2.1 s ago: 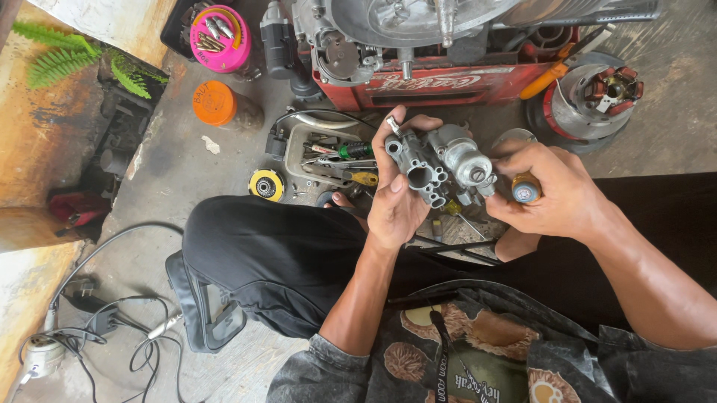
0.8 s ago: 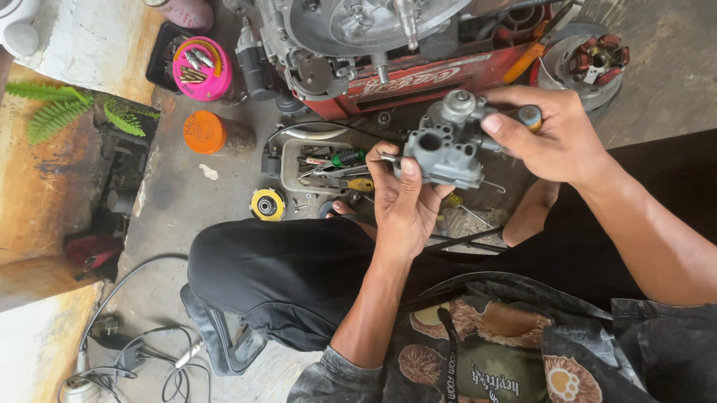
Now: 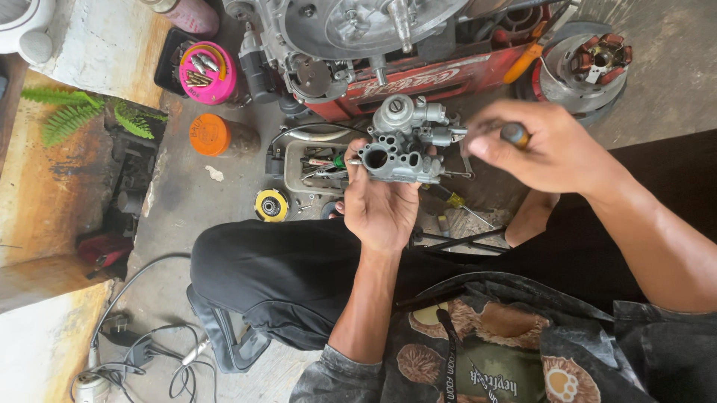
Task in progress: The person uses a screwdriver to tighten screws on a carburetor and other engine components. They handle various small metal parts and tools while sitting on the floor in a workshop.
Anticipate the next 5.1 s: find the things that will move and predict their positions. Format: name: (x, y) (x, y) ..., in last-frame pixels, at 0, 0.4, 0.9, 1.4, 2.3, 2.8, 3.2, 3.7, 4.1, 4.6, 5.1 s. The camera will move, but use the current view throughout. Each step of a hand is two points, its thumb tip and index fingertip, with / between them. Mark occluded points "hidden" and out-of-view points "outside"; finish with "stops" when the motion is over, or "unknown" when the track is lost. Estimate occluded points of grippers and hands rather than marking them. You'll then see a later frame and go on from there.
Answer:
gray metal carburetor: (404, 142) (387, 141) (367, 145) (254, 151) (197, 138) (198, 137) (194, 137) stops
yellow-handled screwdriver: (514, 135) (501, 129) (464, 149) (327, 161) (218, 131) (220, 131) (222, 127) (217, 160) (303, 174) (525, 105) (505, 105)
left hand: (363, 171)/(364, 147) (368, 172)/(349, 138) (352, 167)/(333, 146) (256, 178)/(225, 137) (187, 145)/(171, 130) (175, 143)/(172, 130) (163, 139)/(168, 129) (101, 157)/(112, 143) (236, 191)/(248, 165) (395, 174)/(399, 181) (386, 194)/(383, 198)
right hand: (475, 150)/(468, 145) (458, 136)/(444, 120) (416, 165)/(415, 143) (293, 169)/(279, 155) (208, 139)/(202, 132) (208, 139)/(207, 133) (212, 133)/(211, 128) (207, 167)/(201, 164) (287, 165)/(277, 147) (440, 151)/(423, 130) (435, 145)/(438, 146)

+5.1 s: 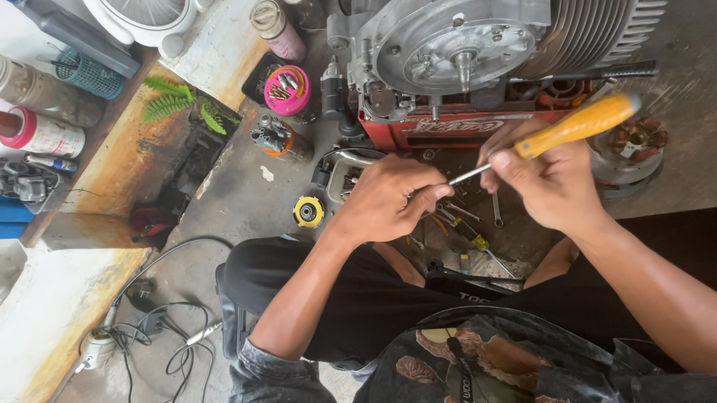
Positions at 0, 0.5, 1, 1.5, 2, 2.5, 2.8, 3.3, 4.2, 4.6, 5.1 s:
yellow-handled screwdriver: (560, 133) (450, 151) (433, 150) (472, 145) (574, 126) (611, 152) (686, 139) outside (621, 158) (614, 158) (593, 171)
black ignition coil with cable: (322, 176) (324, 173) (325, 171) (318, 166) (304, 155) (266, 204) (304, 210) (462, 125) (469, 128) stops
left hand: (447, 190)/(441, 195) (328, 164)/(326, 172) (331, 176)/(316, 173) (325, 173)/(308, 164) (313, 163)/(289, 151) (283, 203)/(272, 208) (320, 210)/(317, 184) (449, 113)/(461, 81) (443, 108)/(476, 95) stops
right hand: (496, 157)/(498, 159) (413, 167)/(412, 157) (404, 161)/(403, 155) (439, 150)/(439, 147) (521, 120)/(517, 122) (544, 153)/(529, 143) (695, 140)/(619, 130) (619, 149)/(645, 135) (538, 144)/(549, 131) (533, 138)/(545, 125) (518, 135)/(521, 129)

